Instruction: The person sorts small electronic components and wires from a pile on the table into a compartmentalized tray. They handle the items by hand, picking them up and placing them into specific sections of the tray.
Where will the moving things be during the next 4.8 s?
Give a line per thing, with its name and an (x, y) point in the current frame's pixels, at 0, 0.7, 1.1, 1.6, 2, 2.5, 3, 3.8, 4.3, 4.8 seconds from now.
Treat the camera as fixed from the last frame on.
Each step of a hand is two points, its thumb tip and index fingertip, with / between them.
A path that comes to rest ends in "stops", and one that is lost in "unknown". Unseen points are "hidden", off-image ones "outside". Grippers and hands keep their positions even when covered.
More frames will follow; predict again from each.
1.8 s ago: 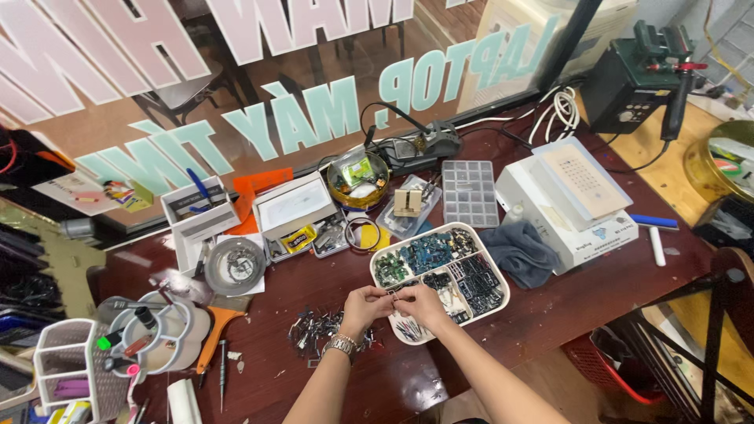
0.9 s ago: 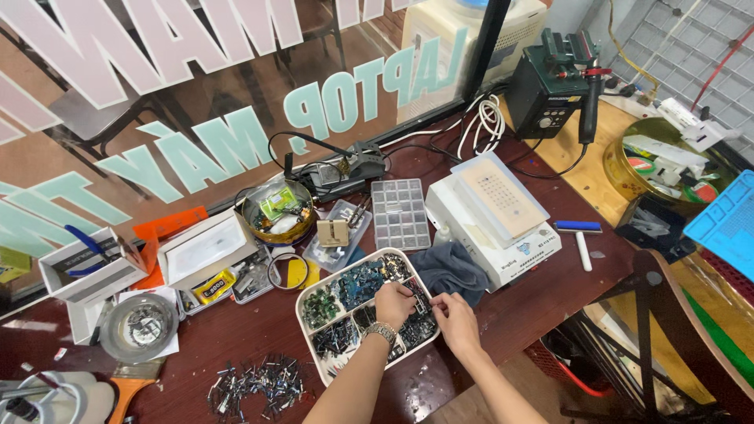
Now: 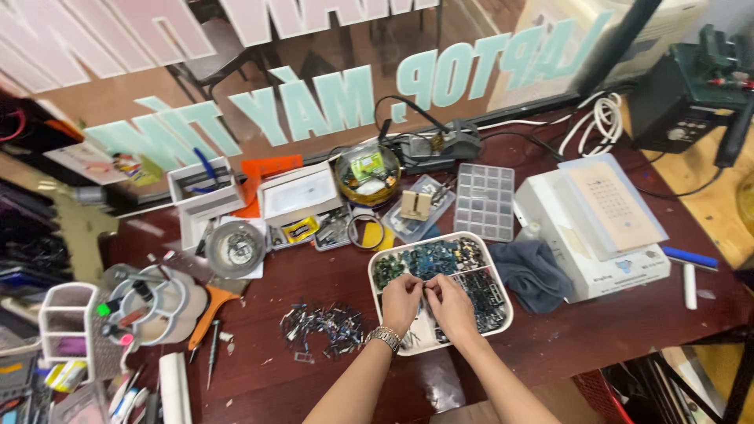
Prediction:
pile of small dark components and wires: (323, 329) (313, 321) (305, 324) (311, 324) (324, 330) stops
small rectangular metal frame: (304, 357) (304, 357) (304, 357) (304, 354) (316, 315) (336, 310) (353, 304) (460, 302) (474, 316) hidden
left hand: (420, 284)/(420, 284) (281, 318)/(272, 311) (285, 321)/(282, 314) (300, 360)/(297, 352) (311, 320)/(308, 316) (327, 314)/(330, 312) (345, 310)/(349, 306) (442, 313)/(445, 309) (459, 324)/(465, 315) (436, 306)/(439, 300)
right hand: (429, 291)/(432, 287) (326, 311)/(327, 303) (311, 308)/(318, 299) (323, 305)/(329, 297) (326, 310)/(329, 306) (337, 311)/(338, 309) (355, 306)/(355, 298) (465, 305)/(464, 299) (481, 323)/(481, 313) (447, 308)/(446, 305)

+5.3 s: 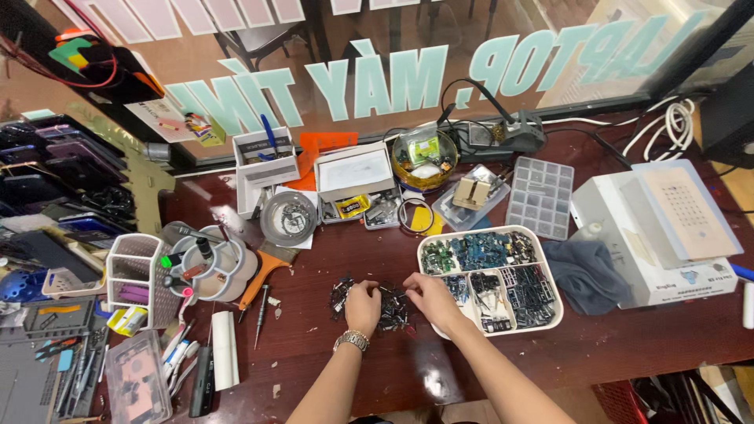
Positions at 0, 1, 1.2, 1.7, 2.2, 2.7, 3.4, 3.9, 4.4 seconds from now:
pile of small dark components and wires: (383, 306) (375, 304) (375, 304) (375, 304) (375, 304) (389, 304) (381, 307) (370, 307) (366, 295)
thin pale wire piece: hidden (390, 280) (409, 285) (484, 311) hidden hidden hidden hidden hidden
left hand: (376, 289)/(375, 285) (385, 284)/(388, 284) (406, 286)/(405, 284) (468, 321)/(481, 306) (463, 313)/(471, 301) (388, 296)/(384, 291) (369, 290)/(364, 287) (363, 287)/(361, 285) (370, 281)/(371, 276)
right hand: (408, 292)/(408, 285) (398, 281)/(396, 277) (417, 288)/(416, 285) (493, 317)/(494, 314) (480, 300)/(482, 297) (413, 298)/(410, 284) (395, 299)/(397, 288) (382, 293)/(386, 286) (382, 288)/(379, 282)

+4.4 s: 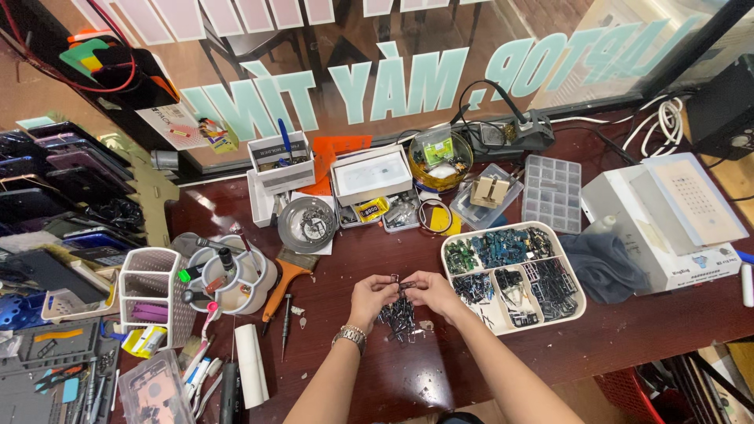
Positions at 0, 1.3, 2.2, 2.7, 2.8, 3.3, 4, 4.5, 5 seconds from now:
small black strip component: (403, 284) (463, 270) (572, 261) (576, 257) (575, 255) hidden hidden hidden hidden
tiny flex connector: hidden hidden hidden hidden hidden hidden hidden (398, 286) (427, 275)
left hand: (395, 286)/(394, 281) (461, 267)/(461, 267) (556, 257)/(555, 254) (568, 255)/(567, 251) (569, 254)/(568, 251) (524, 259)/(521, 258) (392, 293)/(391, 286) (393, 287)/(391, 278) (422, 277)/(425, 274)
right hand: (408, 292)/(403, 286) (466, 274)/(465, 272) (581, 271)/(584, 266) (585, 273)/(579, 259) (584, 274)/(579, 259) (532, 272)/(531, 263) (412, 296)/(413, 285) (403, 290)/(408, 287) (437, 280)/(433, 268)

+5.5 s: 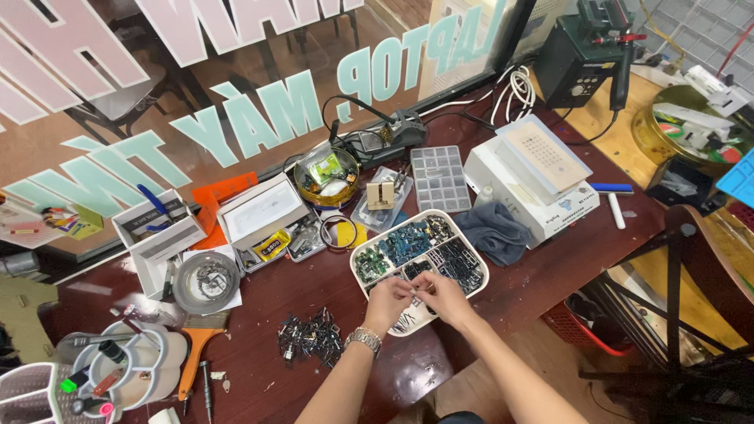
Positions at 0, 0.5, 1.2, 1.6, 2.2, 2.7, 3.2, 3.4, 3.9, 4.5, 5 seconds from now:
pile of small dark components and wires: (310, 337) (310, 337) (310, 337) (295, 341) (291, 342) (280, 344) (280, 346) (279, 341) (301, 345) stops
tiny flex connector: (413, 290) (436, 295) hidden hidden hidden hidden hidden hidden hidden hidden hidden
small black and silver component: hidden hidden hidden hidden hidden hidden hidden hidden (310, 323) (333, 311) (383, 287)
left hand: (410, 299)/(409, 291) (427, 296)/(430, 290) (312, 320)/(312, 316) (302, 353)/(290, 336) (291, 350)/(288, 346) (284, 357)/(283, 349) (296, 343)/(293, 335) (296, 349)/(293, 339) (304, 323)/(312, 318) (324, 312)/(333, 307) (373, 286)/(380, 287)
right hand: (417, 295)/(416, 287) (445, 300)/(444, 295) (355, 324)/(352, 317) (323, 348)/(317, 328) (328, 332)/(324, 318) (311, 344)/(310, 333) (310, 344)/(311, 329) (307, 345)/(307, 329) (310, 327)/(312, 326) (333, 319)/(340, 312) (386, 289)/(389, 289)

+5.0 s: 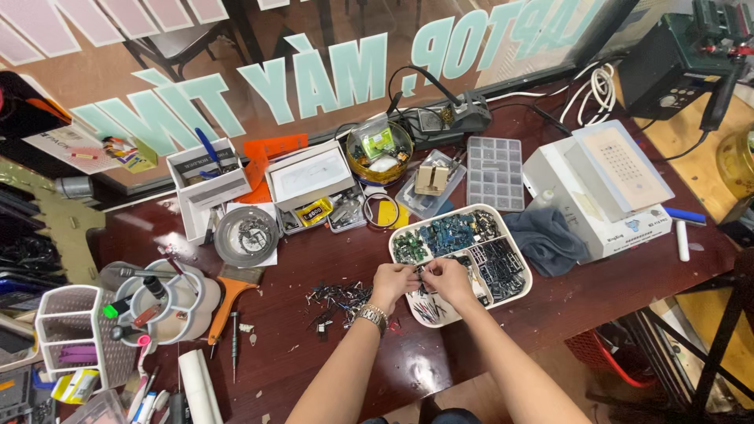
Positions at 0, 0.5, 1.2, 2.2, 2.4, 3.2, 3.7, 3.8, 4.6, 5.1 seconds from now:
short thin wire: hidden hidden hidden hidden hidden (356, 284) (366, 286) (370, 283) (421, 267) (441, 277)
left hand: (410, 268)/(416, 270) (384, 262)/(390, 263) (335, 305)/(325, 300) (326, 298)/(323, 283) (331, 294)/(332, 282) (325, 314)/(319, 309) (322, 308)/(320, 301) (334, 302)/(333, 296) (391, 325)/(389, 315) (396, 299)/(389, 285)
right hand: (423, 273)/(425, 273) (423, 279)/(421, 272) (372, 308)/(371, 292) (341, 305)/(348, 285) (343, 297)/(343, 280) (359, 288)/(360, 284) (369, 290)/(368, 286) (374, 287)/(373, 284) (425, 274)/(421, 265) (445, 281)/(443, 276)

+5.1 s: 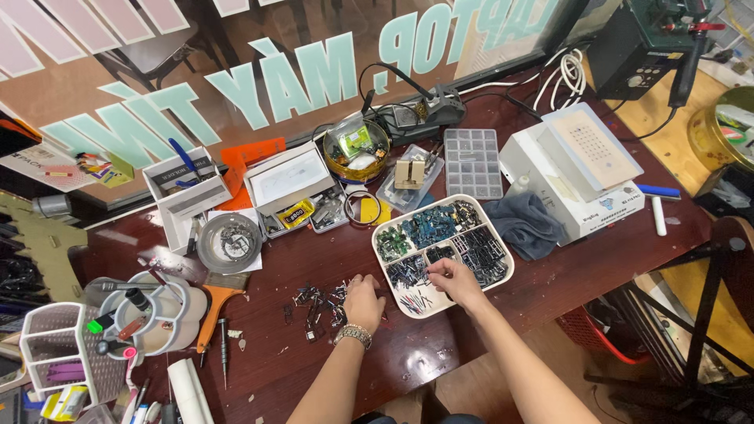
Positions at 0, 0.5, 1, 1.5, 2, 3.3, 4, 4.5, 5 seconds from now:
pile of small dark components and wires: (323, 307) (323, 307) (323, 307) (345, 310) (340, 313) (343, 314) (336, 310) stops
small black flex cable: hidden hidden hidden hidden hidden hidden (353, 288) (390, 264) (441, 257)
left hand: (382, 299)/(375, 286) (443, 293)/(450, 287) (439, 292)/(443, 287) (339, 308)/(334, 303) (339, 315)/(332, 307) (341, 309)/(340, 303) (349, 288)/(352, 285) (387, 269)/(391, 265) (441, 268)/(435, 255)
right hand: (430, 277)/(429, 273) (467, 289)/(464, 286) (456, 287)/(455, 280) (369, 300)/(365, 292) (363, 307)/(361, 293) (368, 307)/(366, 299) (356, 294)/(358, 289) (394, 272)/(397, 269) (450, 265)/(444, 252)

